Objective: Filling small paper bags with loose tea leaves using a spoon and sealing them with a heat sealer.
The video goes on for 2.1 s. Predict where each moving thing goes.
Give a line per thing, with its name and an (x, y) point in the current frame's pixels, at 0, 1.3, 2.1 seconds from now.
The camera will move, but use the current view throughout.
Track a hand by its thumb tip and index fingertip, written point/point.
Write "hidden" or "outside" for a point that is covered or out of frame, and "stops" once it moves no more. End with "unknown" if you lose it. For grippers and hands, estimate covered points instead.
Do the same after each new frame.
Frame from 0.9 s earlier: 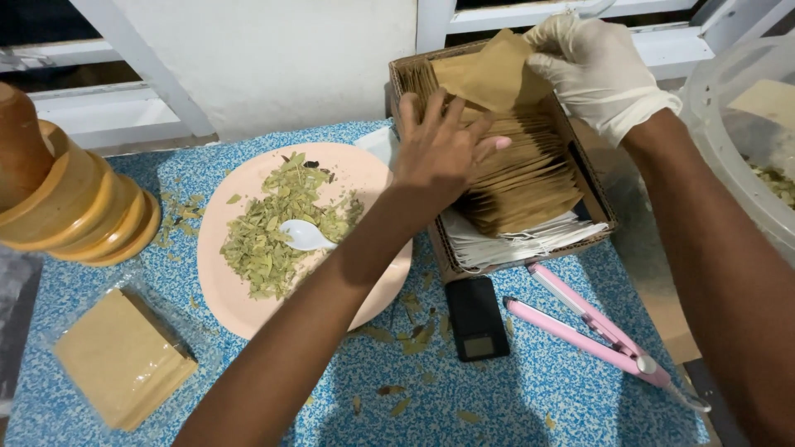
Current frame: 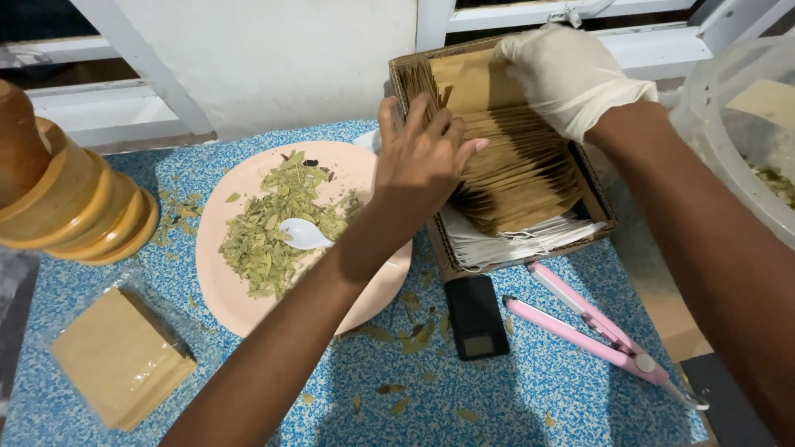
left hand: (485, 145)/(459, 134) (441, 105)/(460, 86) (453, 117)/(454, 113)
right hand: (523, 77)/(496, 62) (503, 102)/(499, 109) (521, 104)/(506, 104)

